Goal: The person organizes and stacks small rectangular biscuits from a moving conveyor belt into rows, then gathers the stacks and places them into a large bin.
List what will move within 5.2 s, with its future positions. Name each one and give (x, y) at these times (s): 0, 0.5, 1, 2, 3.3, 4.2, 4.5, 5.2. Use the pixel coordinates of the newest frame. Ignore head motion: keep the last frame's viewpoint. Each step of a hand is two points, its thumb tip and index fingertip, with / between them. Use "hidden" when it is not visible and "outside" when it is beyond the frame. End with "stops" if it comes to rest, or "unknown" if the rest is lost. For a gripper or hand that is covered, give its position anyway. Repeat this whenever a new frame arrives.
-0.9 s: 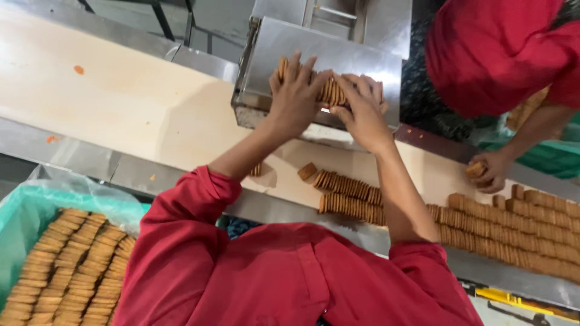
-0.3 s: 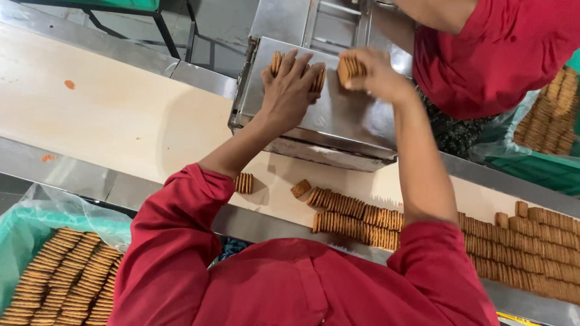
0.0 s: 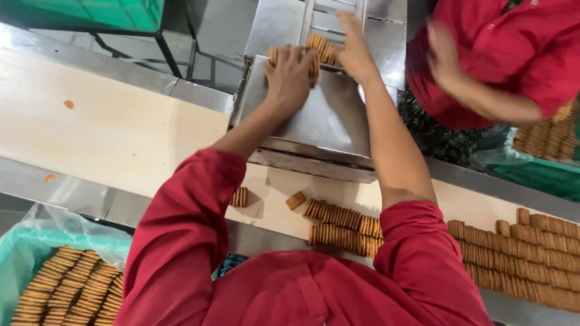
stack of biscuits: (294, 62) (321, 38) hidden hidden hidden hidden hidden hidden
small stack of biscuits: (238, 197) (230, 200) (224, 202) hidden hidden hidden hidden hidden
row of biscuits: (337, 237) (337, 237) (337, 237) (299, 242) (256, 67) hidden hidden hidden
stack of biscuits: (357, 243) (357, 243) (357, 243) (327, 245) (305, 40) hidden hidden hidden
thin stack of biscuits: hidden hidden hidden hidden (301, 119) (274, 179) (233, 180) hidden
row of biscuits: (328, 213) (328, 213) (328, 213) (328, 213) (328, 213) (328, 213) (328, 213) (244, 199)
stack of biscuits: (355, 221) (355, 221) (355, 221) (355, 221) (355, 221) (355, 221) (355, 221) (272, 200)
left hand: (314, 79)/(312, 52) (309, 68)/(298, 32) (233, 200)/(237, 188) (275, 242)/(284, 213) (291, 89)/(291, 58) (269, 179)/(280, 156) (227, 180)/(226, 172) (241, 210)/(238, 176)
right hand: (332, 51)/(339, 16) (367, 113)/(359, 91) (386, 219)/(379, 211) (335, 253)/(336, 222) (309, 54)/(310, 23) (351, 164)/(339, 147) (322, 202)/(310, 189) (280, 213)/(279, 181)

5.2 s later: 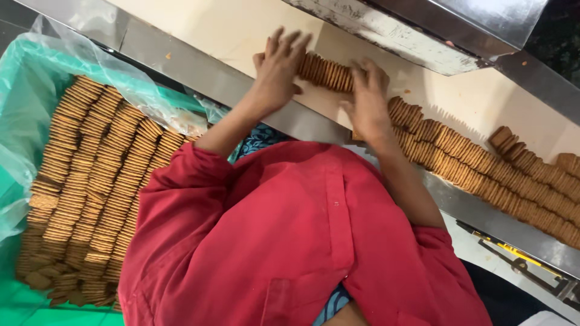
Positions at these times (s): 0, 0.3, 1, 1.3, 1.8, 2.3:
row of biscuits: (319, 71) (314, 67) outside outside hidden hidden
stack of biscuits: (349, 80) (350, 73) outside outside hidden hidden
thin stack of biscuits: (332, 75) (325, 72) outside outside outside hidden
left hand: (299, 89)/(306, 45) (311, 84)/(314, 48) outside outside outside (320, 105)/(331, 86)
right hand: (340, 102)/(351, 62) (330, 92)/(334, 53) outside outside outside (391, 154)/(405, 130)

